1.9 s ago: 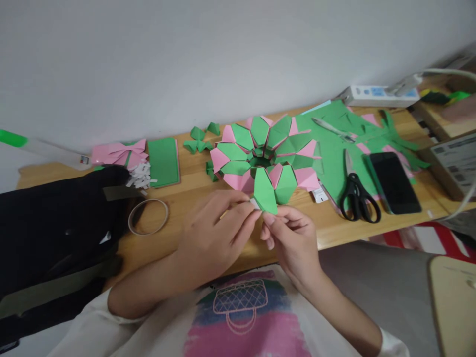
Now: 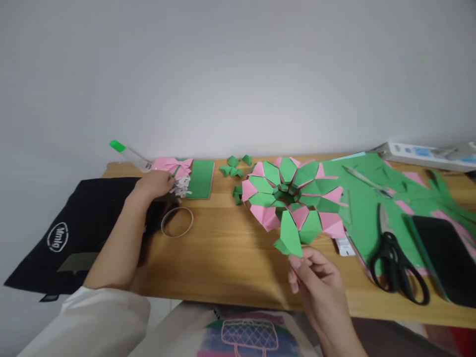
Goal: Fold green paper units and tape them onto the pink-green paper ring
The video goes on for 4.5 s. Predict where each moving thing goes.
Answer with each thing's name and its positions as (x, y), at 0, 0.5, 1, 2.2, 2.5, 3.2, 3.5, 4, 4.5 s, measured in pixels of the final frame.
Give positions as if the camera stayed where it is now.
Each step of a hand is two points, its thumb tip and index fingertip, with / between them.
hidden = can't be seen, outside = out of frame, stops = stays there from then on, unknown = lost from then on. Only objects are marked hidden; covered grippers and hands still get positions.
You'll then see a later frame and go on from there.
pink and green origami ring: (290, 196) (292, 197) (292, 199) (297, 198) (299, 201) (288, 202) (276, 198) (268, 193) (276, 186)
left hand: (178, 182)/(174, 176) (180, 184)/(177, 179) (181, 185)/(178, 181) (283, 224)/(275, 228) (292, 230)/(284, 233) (296, 193)/(292, 192) (285, 176)/(278, 184) (294, 202)/(285, 186) (245, 200)/(264, 199)
right hand: (289, 254)/(289, 266) (289, 253)/(290, 263) (288, 256)/(290, 266) (319, 256)/(314, 263) (319, 259)/(316, 268) (341, 182)/(344, 210) (317, 151)/(327, 180) (311, 153)/(338, 183) (296, 205)/(307, 219)

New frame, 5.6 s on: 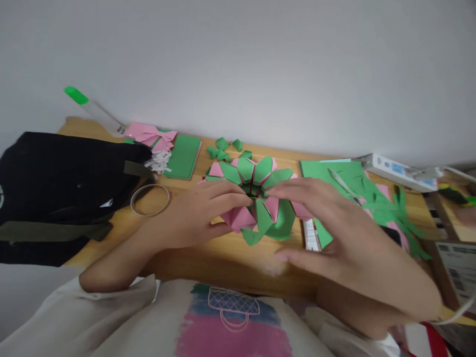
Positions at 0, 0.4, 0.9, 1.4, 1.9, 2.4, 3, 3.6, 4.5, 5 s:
pink and green origami ring: (257, 196) (258, 194) (264, 199) (263, 202) (265, 201) (265, 200) (244, 205) (256, 197) stops
thin roll of double-sided tape: (150, 200) (150, 200) (150, 200) (150, 200) (150, 200) (150, 200) (150, 200) (165, 270) (170, 260) (182, 245)
black-handled scissors: (352, 259) (352, 259) (352, 259) (352, 259) (352, 259) (352, 259) (352, 259) (352, 259) (342, 259) (424, 270)
left hand: (233, 214)/(249, 207) (251, 215)/(253, 202) (252, 217)/(260, 201) (254, 218)/(263, 199) (249, 207)/(265, 202) (249, 205)/(265, 199) (161, 240)/(179, 222) (115, 323)/(122, 316) (164, 260)/(172, 236) (177, 241)/(179, 223)
right hand: (271, 247)/(263, 202) (258, 243)/(256, 193) (279, 227)/(266, 197) (281, 226)/(269, 200) (281, 230)/(271, 198) (284, 228)/(273, 202) (226, 240)/(223, 235) (170, 278)/(148, 258) (340, 260)/(350, 273) (434, 294)/(383, 271)

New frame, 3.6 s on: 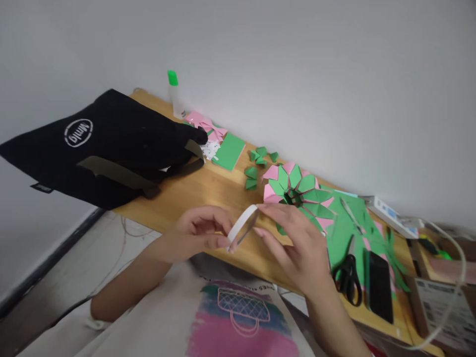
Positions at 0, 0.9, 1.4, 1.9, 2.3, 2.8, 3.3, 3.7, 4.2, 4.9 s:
thin roll of double-sided tape: (242, 227) (228, 227) (235, 219) (244, 202) (248, 199) (246, 203) (198, 165) (195, 172) stops
black-handled scissors: (348, 271) (348, 270) (421, 274) (341, 249) (306, 237) (304, 238) (370, 247) (347, 265) (360, 243) hidden
small piece of white tape: hidden hidden hidden hidden hidden hidden hidden hidden (277, 203) (298, 177)
left hand: (234, 244)/(228, 245) (237, 221)/(237, 207) (244, 211)/(241, 199) (250, 195)/(251, 179) (252, 194)/(262, 188) (250, 193)/(262, 192) (213, 175)/(223, 167) (226, 184)/(228, 180) (273, 204)/(280, 202) (282, 199)/(274, 197)
right hand: (260, 229)/(254, 209) (345, 270)/(354, 282) (431, 284)/(389, 274) (332, 278)/(315, 246) (306, 263)/(318, 257) (316, 252)/(328, 264) (355, 252)/(368, 274) (342, 271)/(348, 292) (279, 211)/(273, 217) (298, 200)/(294, 183)

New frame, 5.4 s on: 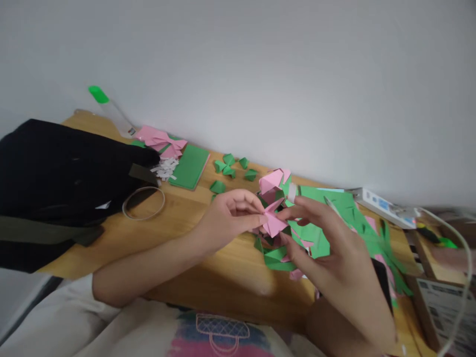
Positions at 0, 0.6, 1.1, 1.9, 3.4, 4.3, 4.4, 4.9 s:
small piece of white tape: (292, 192) (293, 198) (303, 185) (293, 222) hidden (274, 230) (274, 231) hidden
left hand: (272, 220)/(264, 214) (279, 230)/(272, 221) (276, 228)/(273, 223) (279, 232)/(267, 219) (280, 226)/(266, 219) (276, 223)/(274, 217) (277, 227)/(275, 218) (277, 241)/(275, 221)
right hand: (289, 232)/(287, 202) (288, 235)/(287, 202) (288, 228)/(297, 189) (299, 222)/(297, 233) (285, 220)/(287, 211) (289, 229)/(280, 227) (288, 231)/(279, 229) (284, 234)/(278, 231)

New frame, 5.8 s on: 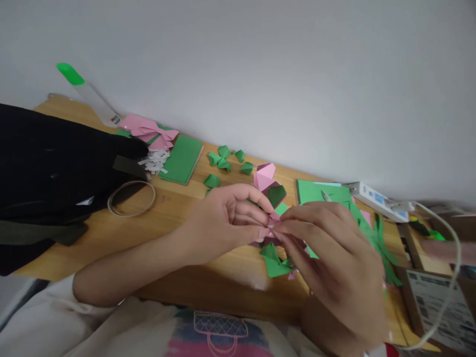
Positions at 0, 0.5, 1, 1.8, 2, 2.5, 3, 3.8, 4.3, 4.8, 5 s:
pink and green origami ring: (274, 219) (275, 222) (274, 229) (264, 234) (270, 233) (276, 226) (274, 224) (267, 229) (265, 231) stops
left hand: (275, 236)/(272, 216) (274, 236)/(271, 219) (271, 235)/(268, 213) (269, 224)/(264, 205) (271, 230)/(267, 212) (271, 227)/(274, 217) (271, 228)/(275, 218) (258, 225)/(255, 214) (260, 227)/(255, 215) (261, 225)/(255, 218) (259, 224)/(248, 217)
right hand: (280, 231)/(275, 229) (285, 229)/(278, 232) (267, 142)/(261, 133) (293, 217)/(285, 221) (285, 224)/(279, 225) (285, 226)/(282, 235) (286, 225)/(283, 236) (279, 232)/(265, 228) (277, 231)/(268, 228) (278, 208)/(275, 217) (311, 199)/(308, 201)

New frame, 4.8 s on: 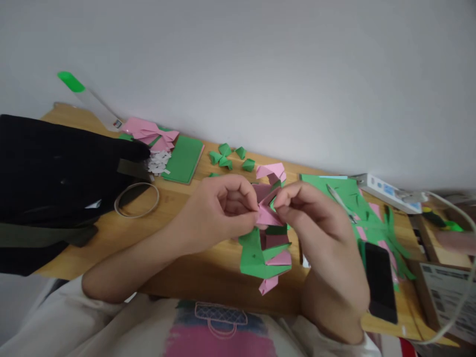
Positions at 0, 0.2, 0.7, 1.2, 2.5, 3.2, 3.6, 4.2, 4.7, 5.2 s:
pink and green origami ring: (266, 227) (266, 230) (231, 227) (225, 244) (267, 225) (269, 228) (280, 236) (294, 225) (291, 209) (290, 208)
left hand: (262, 222)/(255, 214) (260, 220)/(249, 214) (202, 250)/(185, 248) (195, 279)/(196, 273) (267, 272)/(256, 277) (260, 278)/(251, 280) (272, 274)/(255, 274) (294, 247)/(279, 244) (301, 226)/(280, 213) (298, 224)/(280, 212)
right hand: (279, 204)/(276, 213) (312, 193)/(309, 195) (227, 266)/(216, 251) (226, 282)/(219, 277) (291, 288)/(281, 296) (300, 271)/(280, 272) (299, 292)/(286, 282) (321, 248)/(308, 239) (319, 220)/(307, 218) (319, 220)/(307, 218)

